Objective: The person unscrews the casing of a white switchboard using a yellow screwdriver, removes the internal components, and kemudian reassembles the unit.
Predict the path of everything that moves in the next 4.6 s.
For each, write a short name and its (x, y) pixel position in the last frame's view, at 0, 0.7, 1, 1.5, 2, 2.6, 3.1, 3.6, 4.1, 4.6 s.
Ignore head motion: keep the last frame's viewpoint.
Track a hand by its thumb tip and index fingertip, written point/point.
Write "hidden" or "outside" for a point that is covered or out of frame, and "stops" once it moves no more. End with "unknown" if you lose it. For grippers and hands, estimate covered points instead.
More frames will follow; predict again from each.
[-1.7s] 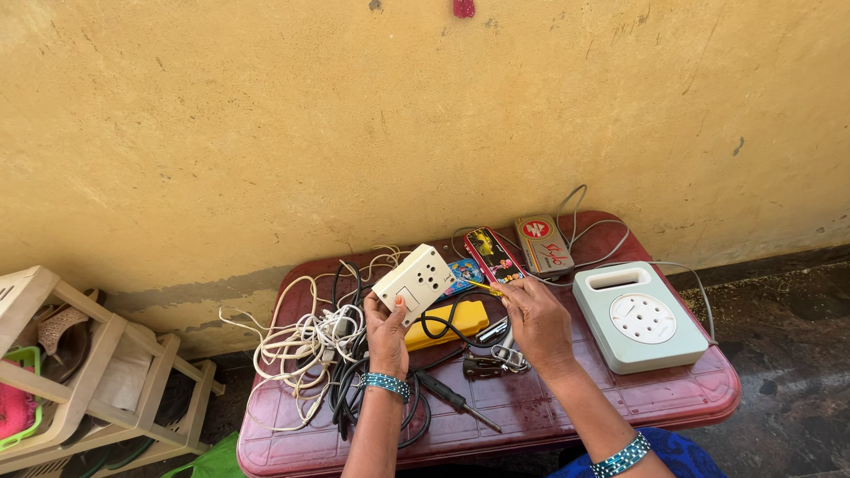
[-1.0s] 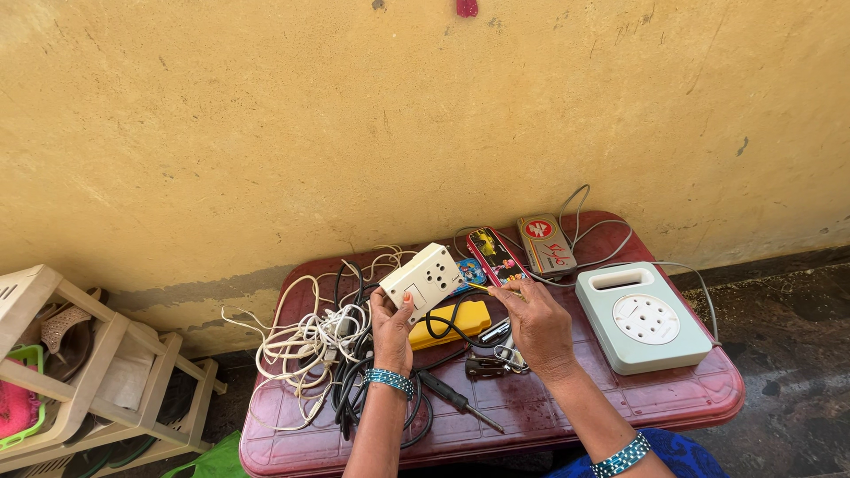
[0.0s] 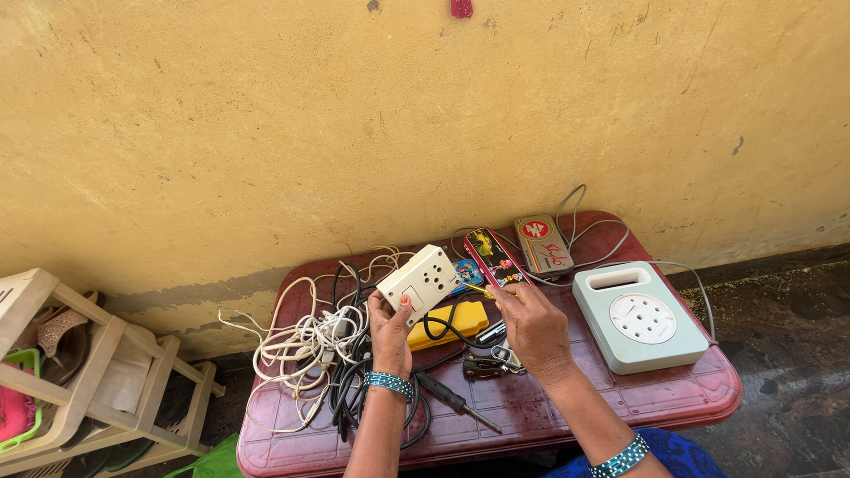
white switchboard: (418, 283) (420, 282) (420, 281) (425, 279) (416, 283) (418, 284) (421, 284) (425, 280) (456, 235) (473, 262)
yellow screwdriver: (486, 292) (487, 292) (488, 293) (490, 296) (504, 293) (488, 293) (482, 299) (498, 297) (545, 272) (536, 278)
left hand: (408, 298)/(391, 285) (407, 296)/(393, 284) (407, 294)/(393, 283) (419, 298)/(397, 280) (405, 298)/(387, 284) (406, 299)/(389, 285) (418, 300)/(394, 286) (420, 296)/(397, 281) (442, 251)/(426, 233) (464, 276)/(442, 258)
right hand: (496, 304)/(490, 287) (495, 306)/(491, 286) (495, 306)/(491, 285) (497, 308)/(496, 290) (514, 297)/(498, 293) (503, 306)/(490, 282) (505, 314)/(485, 290) (504, 301)/(499, 293) (527, 281)/(528, 283) (525, 276)/(517, 286)

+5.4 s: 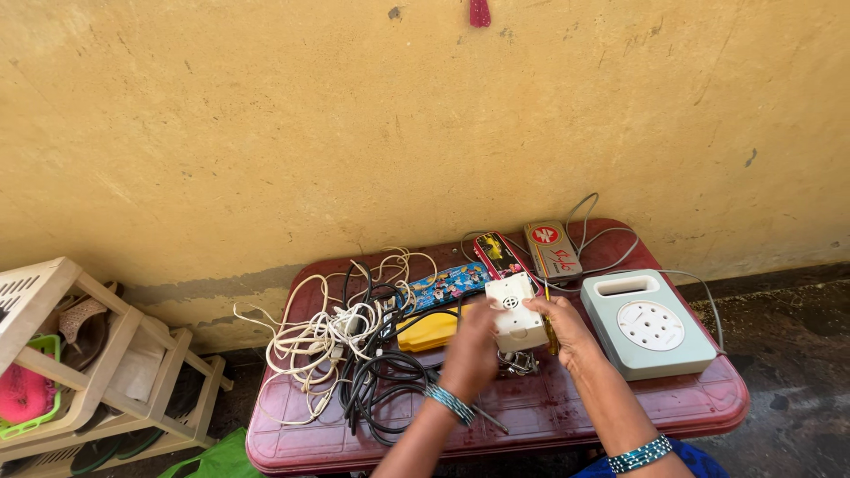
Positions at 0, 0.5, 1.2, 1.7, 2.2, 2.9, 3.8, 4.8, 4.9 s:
white switchboard: (515, 311) (513, 310) (587, 251) (568, 277) (401, 185) (425, 281) (459, 287) (450, 277) (451, 276)
yellow screwdriver: (549, 313) (549, 308) (623, 261) (607, 258) (606, 296) (532, 295) (522, 285) (515, 284) (513, 285)
left hand: (488, 339)/(505, 314) (461, 313)/(449, 315) (466, 337)/(468, 332) (552, 285)/(543, 252) (396, 193)/(408, 180) (431, 292)/(426, 275) (468, 302)/(462, 282) (464, 290)/(444, 270) (466, 292)/(446, 270)
right hand: (526, 299)/(528, 301) (528, 300)/(533, 291) (610, 261)/(619, 246) (594, 281)/(592, 253) (603, 275)/(610, 270) (523, 300)/(523, 283) (526, 301)/(521, 284) (512, 303)/(512, 275) (516, 302)/(516, 276)

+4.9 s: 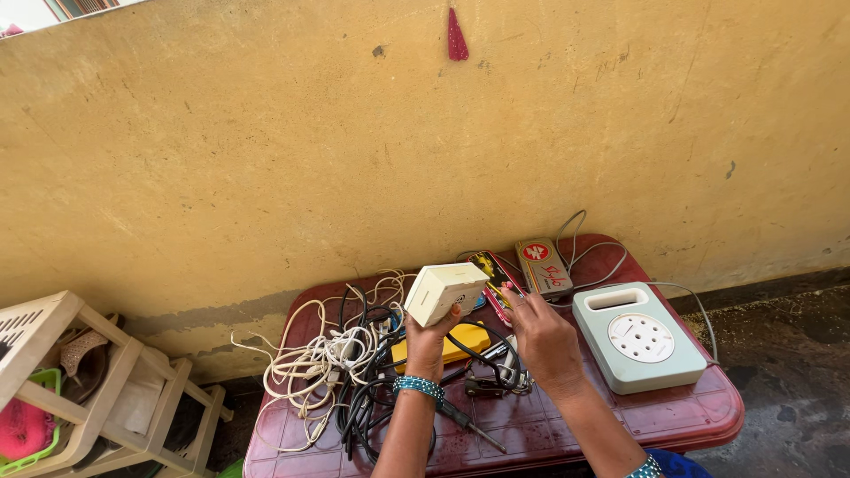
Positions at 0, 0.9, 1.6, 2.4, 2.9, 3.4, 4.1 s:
white switchboard: (445, 292) (391, 285) (410, 284) (411, 286) (433, 283) (451, 283) (435, 289)
yellow screwdriver: (505, 299) (506, 301) (487, 307) (482, 311) (488, 312) (491, 315) (506, 301)
left hand: (460, 307)/(440, 287) (399, 293)/(400, 281) (411, 296)/(417, 282) (417, 297)/(415, 283) (445, 296)/(433, 276) (466, 299)/(451, 278) (446, 299)/(431, 284)
right hand: (508, 316)/(507, 290) (523, 307)/(510, 312) (498, 324)/(492, 298) (493, 329)/(486, 302) (492, 325)/(492, 302) (492, 321)/(493, 312) (501, 310)/(510, 286)

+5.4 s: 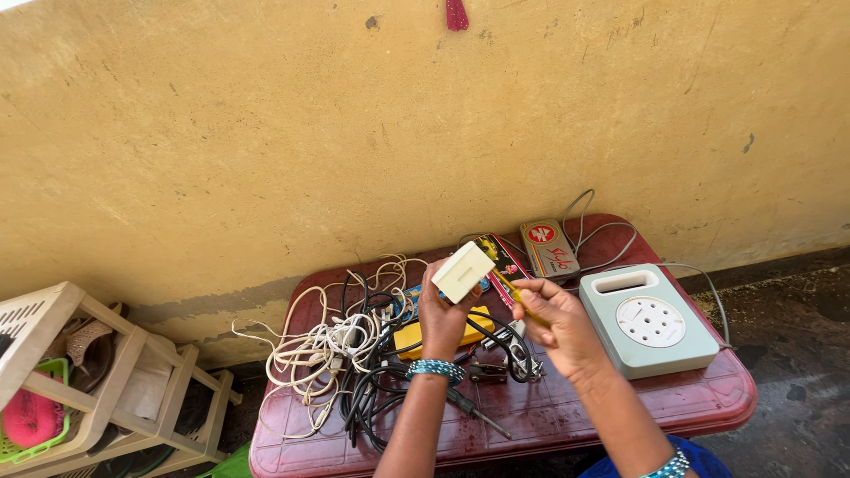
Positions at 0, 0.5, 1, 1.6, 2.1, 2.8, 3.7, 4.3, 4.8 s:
white switchboard: (462, 271) (435, 269) (455, 271) (464, 266) (437, 268) (474, 275) (443, 268) (463, 272) (389, 251)
yellow screwdriver: (518, 296) (465, 316) (464, 312) (482, 310) (480, 314) (489, 303) (514, 302) (514, 300) (513, 287)
left hand: (482, 286)/(458, 262) (447, 275)/(430, 262) (470, 281)/(454, 264) (486, 287)/(460, 266) (448, 280)/(431, 264) (489, 301)/(470, 273) (449, 279)/(443, 263) (475, 288)/(461, 266) (417, 263)/(383, 244)
right hand: (528, 293)/(517, 288) (475, 331)/(472, 311) (477, 334)/(472, 311) (495, 318)/(485, 308) (482, 328)/(483, 306) (493, 318)/(494, 300) (506, 306)/(510, 293) (510, 306)/(513, 294) (527, 301)/(517, 283)

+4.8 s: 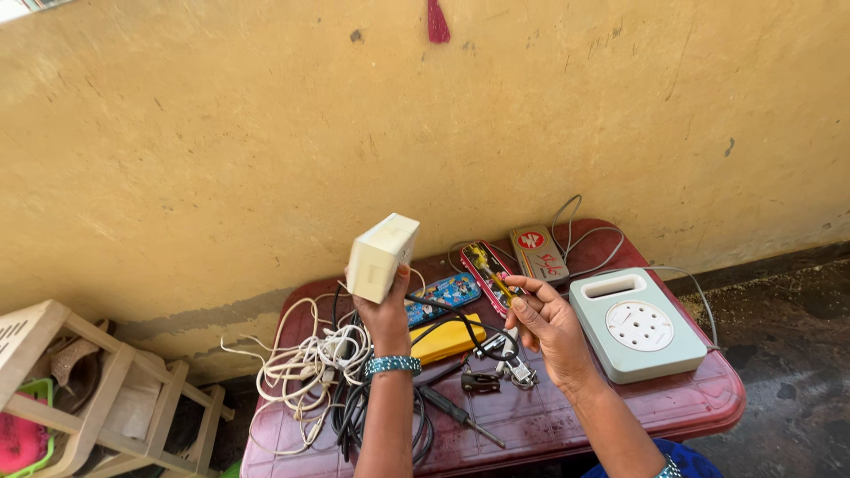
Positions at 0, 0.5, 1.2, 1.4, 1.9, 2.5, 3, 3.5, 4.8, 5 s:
white switchboard: (381, 256) (434, 269) (387, 223) (377, 201) (391, 307) (378, 299) (352, 291) (327, 290) (325, 282) (322, 280)
yellow screwdriver: (505, 289) (510, 318) (431, 201) (422, 155) (422, 265) (490, 283) (499, 380) (528, 417) hidden hidden
coiled black cable: (359, 413) (359, 413) (359, 413) (359, 413) (359, 413) (359, 413) (359, 413) (359, 413) (328, 424) (302, 376)
left hand: (409, 267)/(375, 249) (437, 286)/(413, 251) (405, 279)/(356, 243) (367, 299)/(349, 269) (374, 332)/(382, 308) (370, 325)/(364, 303) (343, 318)/(344, 295) (317, 318)/(322, 294) (316, 308)/(320, 285) (311, 311)/(319, 283)
right hand: (518, 303)/(509, 285) (488, 326)/(490, 310) (398, 225)/(418, 202) (397, 180)/(402, 161) (421, 282)/(418, 258) (513, 285)/(503, 280) (505, 376)/(495, 369) (527, 403)/(535, 364) (413, 413)/(410, 412) (441, 343)/(449, 341)

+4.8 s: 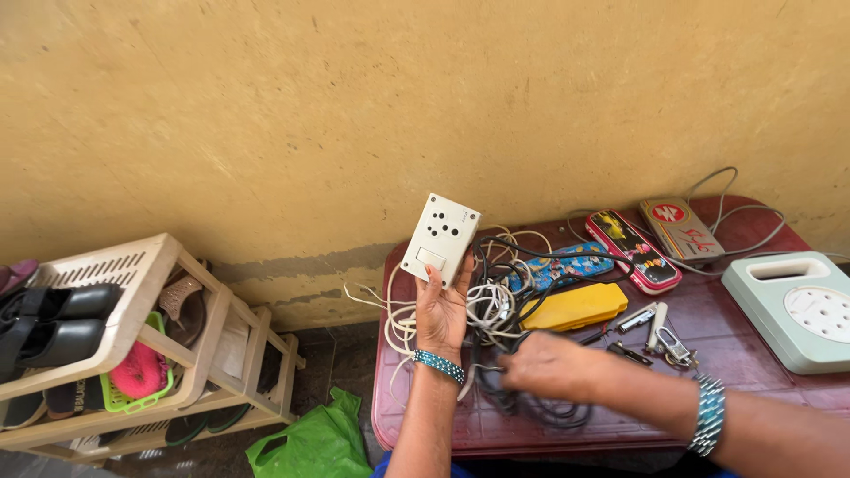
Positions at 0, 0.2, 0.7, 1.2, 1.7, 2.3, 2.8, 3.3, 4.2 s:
white switchboard: (440, 240) (439, 237) (475, 245) (487, 248) (501, 255) (518, 269) (524, 272) stops
yellow screwdriver: hidden hidden hidden (679, 326) (612, 281) (593, 259) (594, 261) (601, 262) (598, 268)
coiled black cable: (531, 385) (538, 327) (590, 266) (585, 304) stops
left hand: (433, 266)/(430, 243) (431, 268)/(431, 241) (466, 270)/(463, 245) (474, 271)/(471, 249) (490, 277)/(479, 252) (510, 294)/(489, 262) (516, 296)/(492, 264) stops
right hand: (525, 383)/(522, 382) (564, 315)/(571, 313) (669, 264)/(676, 263) (684, 300)/(669, 298) (624, 297)/(615, 271) (613, 275)/(600, 251) (616, 284)/(602, 256) (622, 286)/(614, 259) (618, 297)/(603, 263)

